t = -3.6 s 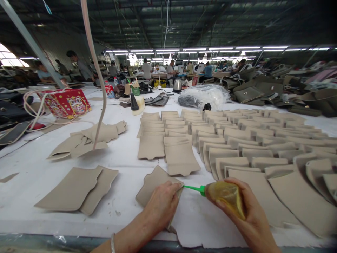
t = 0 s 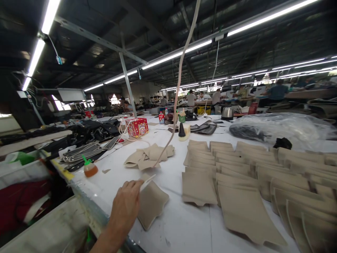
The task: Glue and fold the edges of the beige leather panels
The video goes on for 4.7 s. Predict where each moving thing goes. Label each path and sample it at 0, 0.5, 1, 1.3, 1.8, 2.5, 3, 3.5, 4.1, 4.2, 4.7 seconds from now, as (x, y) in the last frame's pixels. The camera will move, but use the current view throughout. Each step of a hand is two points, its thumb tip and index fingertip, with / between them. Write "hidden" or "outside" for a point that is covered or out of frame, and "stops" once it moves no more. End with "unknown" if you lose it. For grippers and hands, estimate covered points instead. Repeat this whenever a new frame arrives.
beige leather panel: (146, 183) outside (223, 248) (220, 247) (221, 245) (220, 244) (222, 246) (223, 250) stops
left hand: (139, 191)/(146, 187) (209, 251)/outside outside outside outside outside outside outside outside stops

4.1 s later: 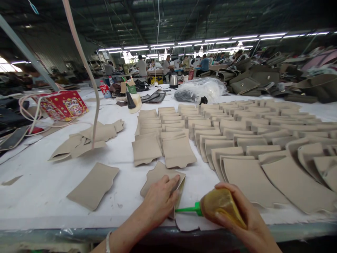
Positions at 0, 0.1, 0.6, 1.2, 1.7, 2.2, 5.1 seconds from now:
glue bottle with green nozzle: (220, 207) (220, 209) (222, 207) (221, 200) (224, 187) (224, 193) hidden
beige leather panel: (161, 185) (160, 185) (160, 185) (161, 184) (161, 183) (161, 184) (147, 153)
beige leather panel: (94, 186) (94, 186) (94, 186) (94, 186) (94, 186) (94, 186) (141, 180)
left hand: (177, 189)/(180, 177) (177, 189)/(180, 177) (177, 190)/(180, 178) (176, 189)/(180, 177) (176, 188)/(182, 177) (175, 189)/(181, 177) (124, 195)/(135, 188)
right hand: (217, 206)/(220, 188) (218, 208)/(220, 189) (219, 209)/(222, 192) (218, 199)/(221, 183) (220, 192)/(225, 177) (220, 194)/(225, 180) unknown

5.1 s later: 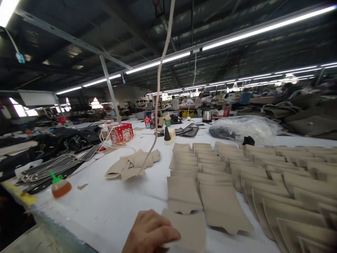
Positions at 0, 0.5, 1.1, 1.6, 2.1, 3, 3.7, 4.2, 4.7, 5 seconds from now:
beige leather panel: (185, 231) outside outside outside (215, 252) (215, 252) outside outside outside outside
left hand: (168, 243)/(178, 239) outside outside outside outside outside outside outside outside outside

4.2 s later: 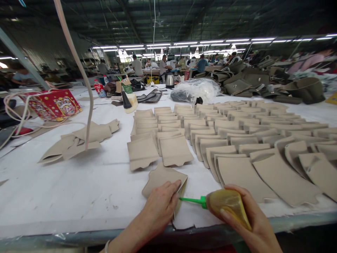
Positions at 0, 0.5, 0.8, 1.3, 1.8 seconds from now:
glue bottle with green nozzle: (226, 206) (228, 207) (225, 213) (223, 216) hidden

